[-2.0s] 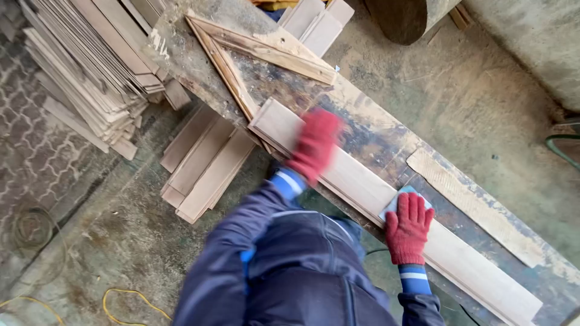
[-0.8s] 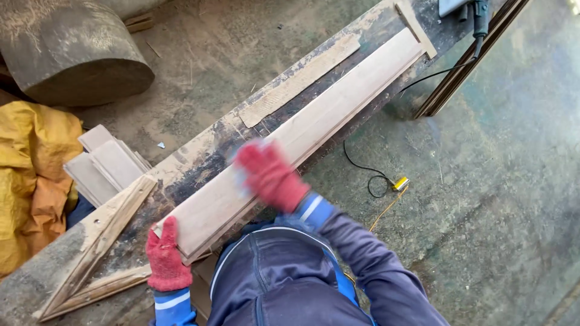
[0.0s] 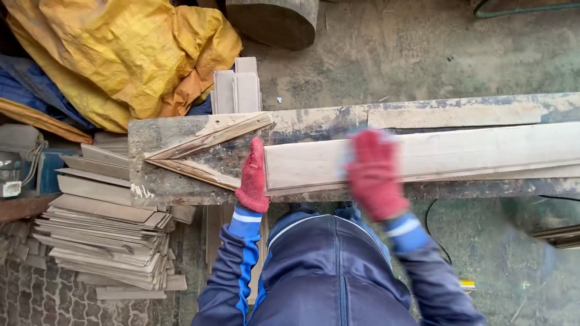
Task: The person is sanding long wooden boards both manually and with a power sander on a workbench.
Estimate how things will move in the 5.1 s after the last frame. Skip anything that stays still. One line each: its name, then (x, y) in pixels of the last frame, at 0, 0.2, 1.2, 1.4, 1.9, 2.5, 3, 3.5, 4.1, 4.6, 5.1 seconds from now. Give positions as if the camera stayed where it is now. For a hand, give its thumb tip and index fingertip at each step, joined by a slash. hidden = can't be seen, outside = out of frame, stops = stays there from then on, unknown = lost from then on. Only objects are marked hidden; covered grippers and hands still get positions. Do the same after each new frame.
pale wooden board: (435, 156) (441, 158) (452, 152) (454, 151) (415, 169) (411, 159) (448, 153) (462, 151) (441, 154) (415, 153) (352, 188)
light blue sandpaper piece: (364, 154) (282, 166) (400, 156) (500, 145) (459, 162) (436, 156) (520, 149) outside outside hidden hidden
left hand: (258, 135)/(271, 144) (268, 153)/(257, 137) (283, 117)/(307, 117) (286, 121)/(310, 118) (258, 165)/(257, 168) (402, 167)/(399, 140) (404, 170)/(402, 145) (412, 170)/(410, 144) (409, 187)/(405, 145) (394, 170)/(396, 143) (372, 179)/(371, 177)
right hand: (348, 168)/(355, 136) (273, 193)/(268, 159) (375, 170)/(392, 137) (483, 145)/(501, 132) (441, 160)/(465, 148) (411, 161)/(435, 146) (499, 146)/(528, 142) (569, 130)/outside (575, 145)/outside outside (457, 170)/(468, 153)

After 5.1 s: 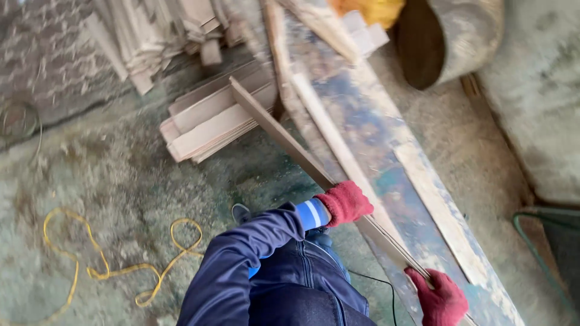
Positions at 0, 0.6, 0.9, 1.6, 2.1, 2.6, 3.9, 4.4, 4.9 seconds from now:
pale wooden board: (344, 197) (172, 203) (134, 213) (180, 114) (229, 104) (272, 117) (266, 82) stops
left hand: (361, 210)/(362, 209) outside outside (110, 158)/(119, 158) (186, 127)/(184, 132) (211, 151)/(200, 155) (228, 128)/(235, 132) (291, 299)/(318, 295) outside
right hand: (408, 273)/(426, 274) (254, 187)/(273, 183) (210, 137)/(222, 129) (213, 115)/(215, 137) (195, 112)/(208, 124) (205, 188)/(208, 196) (217, 181)/(229, 176) outside outside

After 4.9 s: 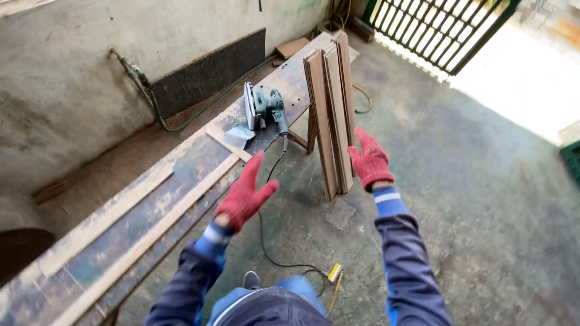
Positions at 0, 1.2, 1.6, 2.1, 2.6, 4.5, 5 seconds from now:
pale wooden board: (337, 122) (334, 96) (355, 103) (294, 135) (183, 186) outside outside
left hand: (278, 180)/(261, 152) (292, 82)/(282, 59) (302, 91)/(296, 79) (345, 201)/(319, 183) (177, 205)/(184, 200) outside outside
right hand: (348, 149)/(355, 130) (327, 80)/(327, 60) (368, 96)/(373, 92) (344, 113)/(319, 111) (289, 82)/(290, 85) outside (107, 241)/(115, 241)

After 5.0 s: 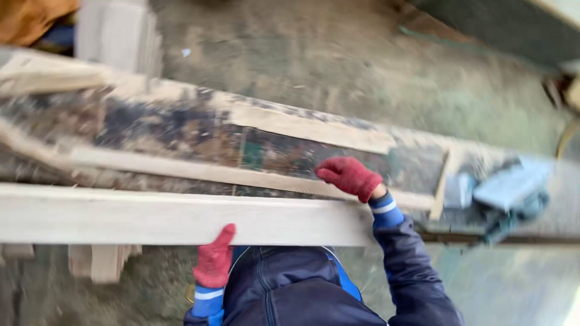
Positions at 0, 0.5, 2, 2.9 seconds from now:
pale wooden board: (163, 217) (191, 200) (247, 158) (206, 168)
left hand: (226, 247)/(232, 227) (245, 227)/(237, 210) (245, 201)/(241, 198) (223, 166)/(197, 144)
right hand: (322, 175)/(319, 172) (389, 197)/(385, 200) (396, 173)/(406, 170) (363, 183)/(382, 170)

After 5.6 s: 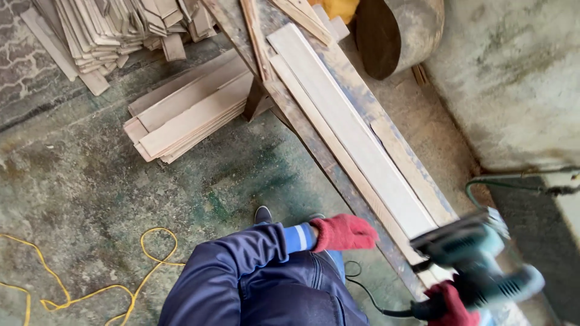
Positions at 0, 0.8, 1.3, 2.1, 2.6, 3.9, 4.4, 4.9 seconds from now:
teal power sander: (471, 258) (354, 124) (333, 99) (287, 45) (288, 40) (347, 109) (392, 137) (343, 101)
left hand: (370, 245)/(374, 236) (395, 144)/(391, 146) (371, 125)/(367, 131) (323, 64)/(323, 79) (321, 61)/(320, 73) (379, 146)/(370, 154) (419, 180)/(412, 191) (372, 138)/(370, 145)
right hand: (442, 279)/(448, 270) (374, 153)/(382, 151) (347, 123)/(353, 123) (305, 70)/(309, 71) (309, 73)/(309, 71) (358, 136)/(360, 139) (396, 178)/(399, 183) (353, 135)/(358, 137)

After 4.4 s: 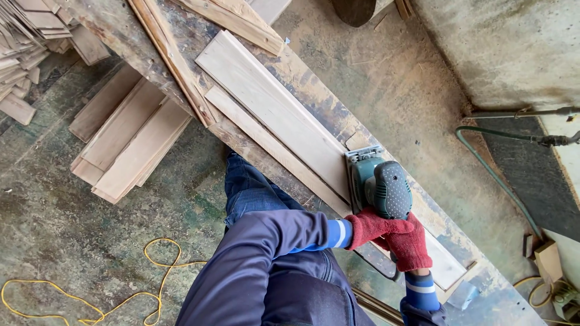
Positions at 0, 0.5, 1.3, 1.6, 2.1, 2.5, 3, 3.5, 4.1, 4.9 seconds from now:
teal power sander: (381, 186) (327, 147) (243, 72) (241, 65) (286, 99) (254, 96) (270, 72) (239, 73) (304, 125) (400, 213)
left hand: (410, 228)/(401, 221) (357, 177)/(356, 174) (278, 95)/(282, 99) (277, 86)/(280, 90) (312, 122)/(315, 128) (287, 115)/(292, 121) (295, 90)/(303, 97) (278, 90)/(285, 97) (336, 152)/(337, 156) (424, 250)/(421, 255)
right hand: (385, 220)/(388, 221) (336, 178)/(342, 176) (257, 97)/(262, 99) (257, 89)/(262, 91) (300, 132)/(309, 130) (278, 120)/(281, 122) (296, 112)/(303, 99) (263, 104)/(271, 97) (318, 156)/(325, 154) (408, 244)/(408, 243)

